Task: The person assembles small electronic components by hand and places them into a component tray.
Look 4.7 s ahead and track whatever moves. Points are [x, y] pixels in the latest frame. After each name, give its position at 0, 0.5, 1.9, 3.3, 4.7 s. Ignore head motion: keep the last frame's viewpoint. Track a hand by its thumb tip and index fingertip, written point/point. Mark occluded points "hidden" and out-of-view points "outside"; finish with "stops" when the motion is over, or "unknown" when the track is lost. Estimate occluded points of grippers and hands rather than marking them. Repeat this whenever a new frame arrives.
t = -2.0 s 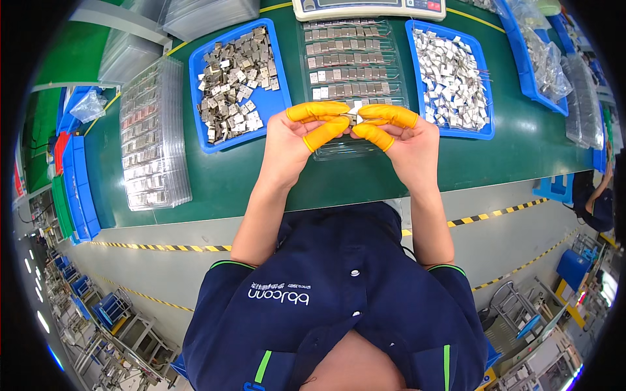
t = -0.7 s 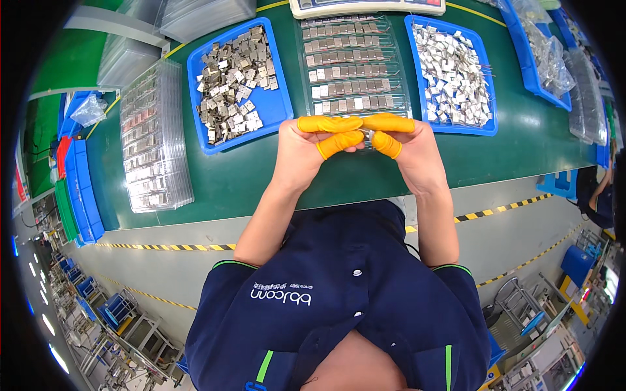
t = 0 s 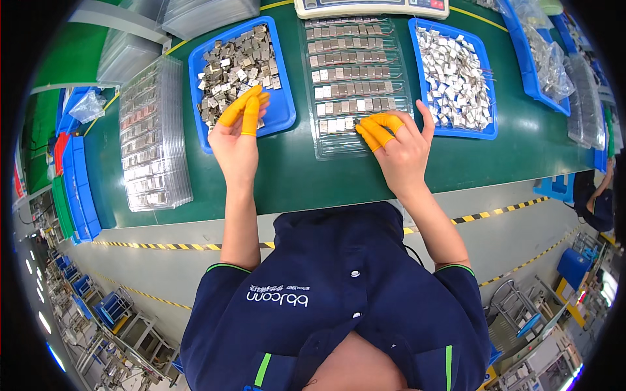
left hand: [254, 103]/[255, 89] [269, 93]/[256, 83] [347, 147]/[348, 142] [348, 136]/[352, 129] [241, 115]/[234, 102]
right hand: [371, 133]/[369, 125] [416, 110]/[422, 101] [386, 139]/[382, 126] [370, 137]/[371, 123] [438, 114]/[444, 93]

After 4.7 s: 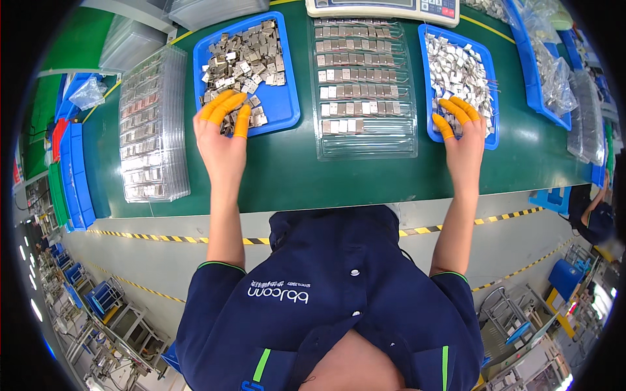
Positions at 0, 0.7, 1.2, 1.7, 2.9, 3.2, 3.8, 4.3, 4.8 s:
small metal connector shell: hidden hidden [255, 72] [332, 97] [394, 122] [394, 125] [389, 135] [388, 143] [374, 140]
white wired insert: hidden hidden [481, 74] [463, 111] [406, 125] [406, 126] [394, 136] [391, 145] hidden
left hand: [246, 111]/[239, 97] [244, 75]/[239, 65] [251, 83]/[245, 69] [320, 107]/[324, 92] [385, 132]/[386, 116] [387, 134]/[390, 118] [381, 144]/[384, 127] [380, 152]/[382, 135] [368, 144]/[367, 138]
right hand: [441, 122]/[448, 102] [460, 92]/[465, 74] [477, 82]/[483, 75] [454, 113]/[463, 105] [418, 130]/[419, 115] [414, 134]/[416, 118] [402, 144]/[404, 128] [389, 153]/[389, 135] [388, 147]/[391, 126]

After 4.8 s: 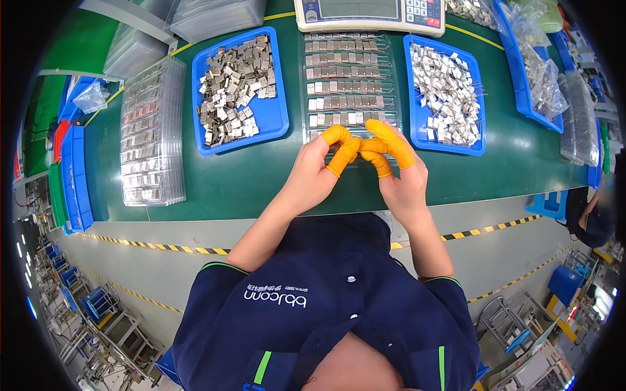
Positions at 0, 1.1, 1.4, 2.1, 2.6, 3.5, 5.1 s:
small metal connector shell: [359, 148] [355, 137] stops
left hand: [354, 151]/[352, 146] [288, 128]/[298, 131] [236, 136]/[238, 135] [203, 132]/[191, 116] [207, 134]/[193, 120] [233, 77]/[224, 72] [339, 103]/[342, 91]
right hand: [373, 155]/[374, 133] [371, 143]/[372, 136] [375, 140]/[377, 130] [232, 139]/[219, 133] [226, 142]/[213, 134] [446, 106]/[456, 89] [469, 101]/[473, 95]

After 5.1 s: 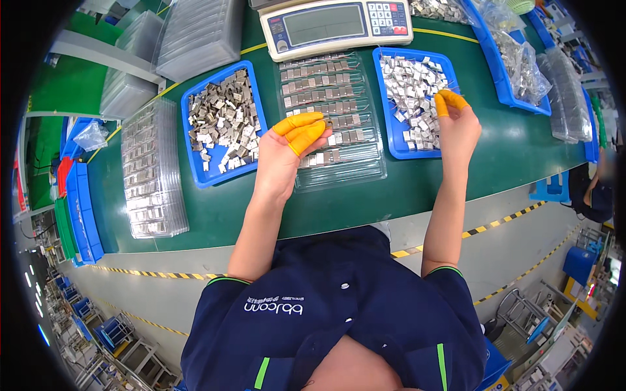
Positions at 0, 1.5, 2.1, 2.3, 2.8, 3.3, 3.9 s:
small metal connector shell: [326, 120] [346, 169] [326, 143] [326, 146] [327, 156] [330, 158] [342, 154]
white wired insert: [439, 94] [353, 167] [333, 141] [333, 144] hidden hidden hidden
left hand: [317, 128]/[319, 115] [335, 165]/[339, 150] [321, 148]/[324, 131] [322, 154]/[328, 148] [320, 159]/[323, 153] [324, 162]/[331, 155] [248, 151]/[254, 142]
right hand: [448, 103]/[451, 96] [353, 172]/[349, 153] [338, 154]/[338, 139] [345, 151]/[346, 141] [348, 163]/[343, 143] [343, 168]/[344, 156] [361, 158]/[361, 149]

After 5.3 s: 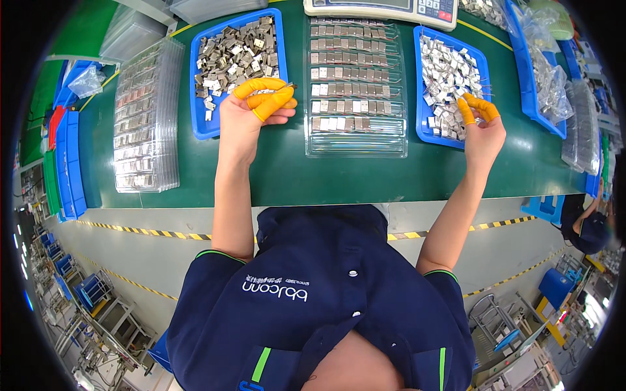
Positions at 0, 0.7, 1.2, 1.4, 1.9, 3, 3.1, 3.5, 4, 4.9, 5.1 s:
small metal connector shell: [291, 86] [385, 108] [378, 117] [375, 128] [374, 166] [368, 135] [377, 126] stops
white wired insert: [462, 98] [392, 109] [387, 119] [384, 129] [378, 168] hidden hidden hidden hidden hidden hidden
left hand: [285, 97]/[281, 86] [369, 116]/[375, 101] [366, 126]/[367, 109] [360, 136]/[362, 118] [358, 168]/[364, 155] [344, 143]/[345, 126] [305, 115]/[309, 102] [231, 106]/[235, 96] [250, 107]/[243, 95] [325, 105]/[326, 85] [321, 107]/[321, 88]
right hand: [461, 104]/[470, 99] [393, 119]/[401, 99] [393, 130]/[400, 117] [390, 139]/[398, 126] [370, 184]/[378, 164] [376, 154]/[379, 144] [396, 138]/[398, 127] [381, 138]/[382, 127] [447, 113]/[455, 102] [370, 122]/[374, 105] [358, 124]/[357, 105]

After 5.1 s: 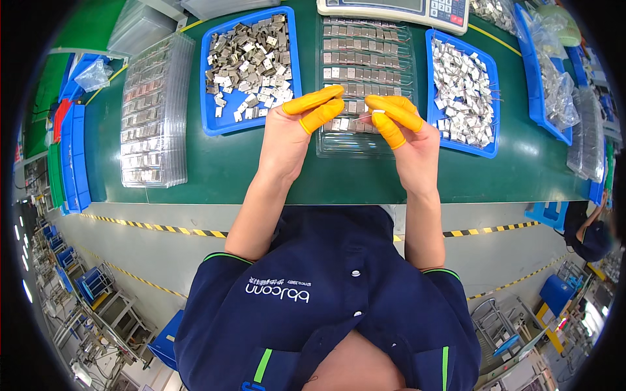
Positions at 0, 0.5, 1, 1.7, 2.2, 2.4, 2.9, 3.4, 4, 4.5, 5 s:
small metal connector shell: [341, 96] [357, 111] [374, 146] [398, 128] [388, 127] stops
white wired insert: [378, 111] [364, 117] [377, 148] hidden hidden hidden hidden hidden hidden hidden hidden
left hand: [333, 107]/[334, 88] [348, 115]/[351, 100] [365, 145]/[366, 109] [328, 122]/[324, 99] [271, 117]/[270, 107] [323, 129]/[323, 115] [381, 161]/[388, 129] [382, 163]/[386, 129] [252, 112]/[243, 97] [266, 105]/[256, 90] [254, 103]/[247, 94]
right hand: [370, 126]/[369, 106] [375, 128]/[380, 112] [378, 152]/[381, 133] [408, 137]/[411, 124] [403, 143]/[400, 127] [409, 143]/[416, 127] [413, 146]/[413, 133] [409, 149]/[410, 138] [451, 121]/[457, 110] [456, 122]/[458, 111] [476, 117]/[479, 104]

